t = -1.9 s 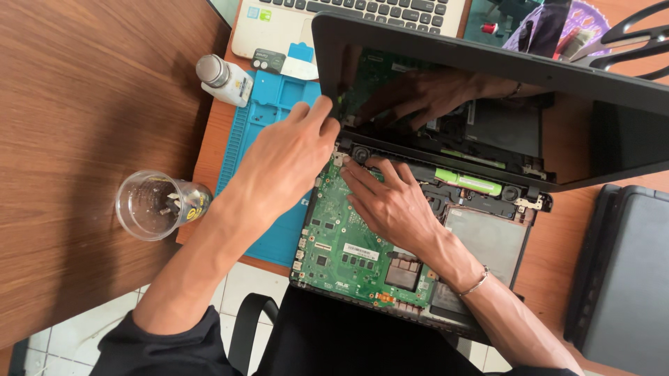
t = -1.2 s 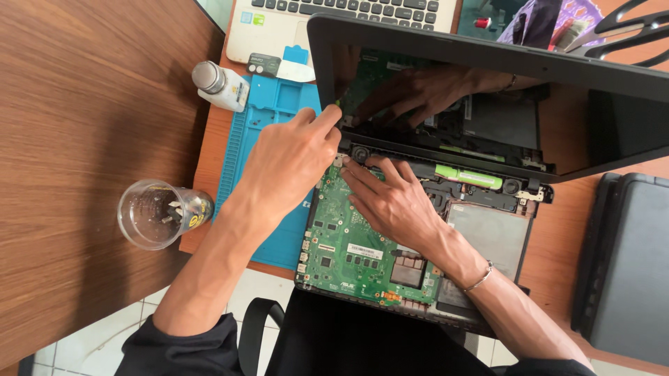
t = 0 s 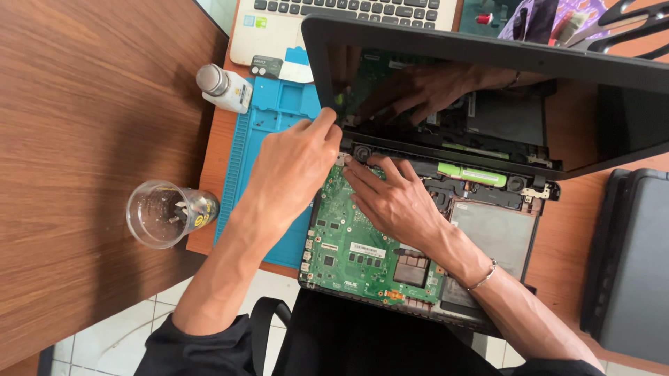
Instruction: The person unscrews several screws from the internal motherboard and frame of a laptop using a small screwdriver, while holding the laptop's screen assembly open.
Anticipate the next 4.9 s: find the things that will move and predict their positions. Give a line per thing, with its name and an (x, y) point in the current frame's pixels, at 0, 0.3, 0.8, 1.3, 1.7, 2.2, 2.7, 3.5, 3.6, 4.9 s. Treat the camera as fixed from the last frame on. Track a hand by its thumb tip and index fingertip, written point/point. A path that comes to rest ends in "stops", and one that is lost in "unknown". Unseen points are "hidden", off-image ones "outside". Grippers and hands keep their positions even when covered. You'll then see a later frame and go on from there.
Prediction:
left hand: (317, 151)/(323, 140) (313, 160)/(322, 139) (322, 151)/(327, 142) (318, 153)/(325, 141) (323, 156)/(329, 143) (314, 157)/(322, 138) (317, 155)/(324, 137) (314, 154)/(321, 138) (315, 150)/(319, 138) (326, 148)/(306, 142)

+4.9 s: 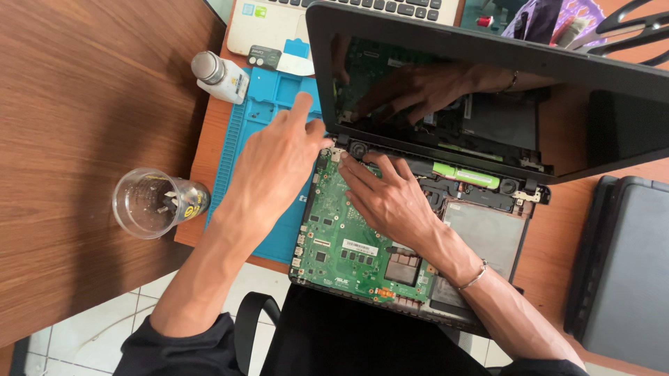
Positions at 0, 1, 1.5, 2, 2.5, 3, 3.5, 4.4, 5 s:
small screwdriver with lime-green handle: hidden (317, 144) (280, 157) (265, 171) (257, 173) (263, 197) (269, 199) (284, 196) (306, 189)
tiny dark screw: hidden hidden hidden hidden hidden hidden (304, 188) (323, 184) (338, 180)
left hand: (325, 144)/(304, 137) (312, 148)/(304, 139) (273, 165)/(267, 159) (260, 180)/(255, 172) (253, 180)/(247, 175) (260, 203)/(251, 208) (266, 207)/(253, 207) (276, 203)/(266, 203) (302, 193)/(290, 195)
right hand: (351, 195)/(346, 167) (349, 192)/(347, 168) (341, 185)/(337, 166) (305, 173)/(299, 157) (307, 163)/(305, 160) (312, 179)/(308, 164) (312, 195)/(303, 180) (330, 188)/(327, 179) (343, 185)/(339, 173)

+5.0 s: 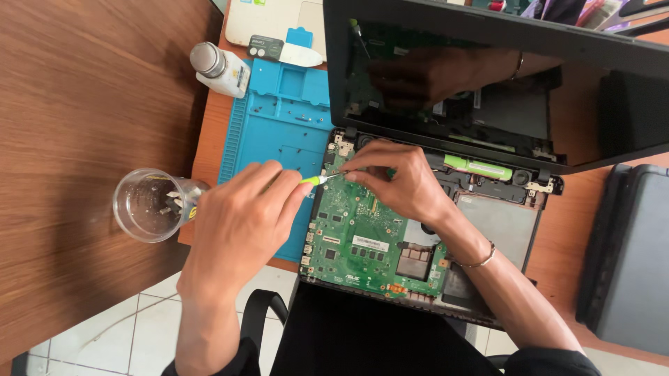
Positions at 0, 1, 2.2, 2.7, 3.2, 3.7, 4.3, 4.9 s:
left hand: (306, 186)/(294, 188) (324, 134)/(309, 135) (321, 142)/(327, 121) (319, 137)/(318, 126) (320, 136)/(321, 122) (321, 137)/(327, 118) (318, 133)/(320, 124) (319, 133)/(323, 118)
right hand: (347, 177)/(342, 165) (361, 179)/(354, 156) stops

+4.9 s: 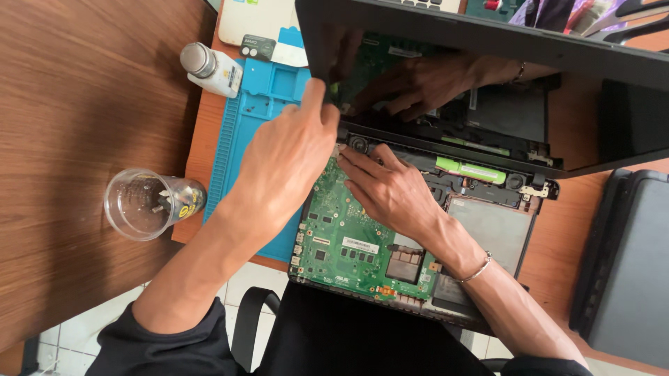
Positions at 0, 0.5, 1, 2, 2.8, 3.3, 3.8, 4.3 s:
left hand: (306, 140)/(310, 124) (305, 142)/(309, 122) (304, 140)/(307, 126) (317, 147)/(325, 123) (302, 139)/(301, 132) (301, 140)/(301, 128) (311, 140)/(315, 124) (307, 141)/(313, 125)

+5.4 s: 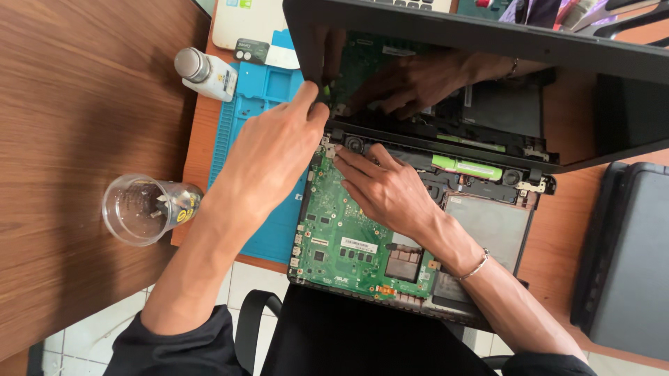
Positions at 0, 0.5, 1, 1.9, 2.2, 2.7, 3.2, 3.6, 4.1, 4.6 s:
left hand: (300, 137)/(304, 125) (303, 141)/(308, 127) (308, 139)/(312, 126) (306, 144)/(311, 128) (310, 138)/(312, 127) (314, 143)/(318, 132) (306, 139)/(312, 125) (308, 142)/(311, 127) (300, 146)/(306, 130) (322, 135)/(312, 132)

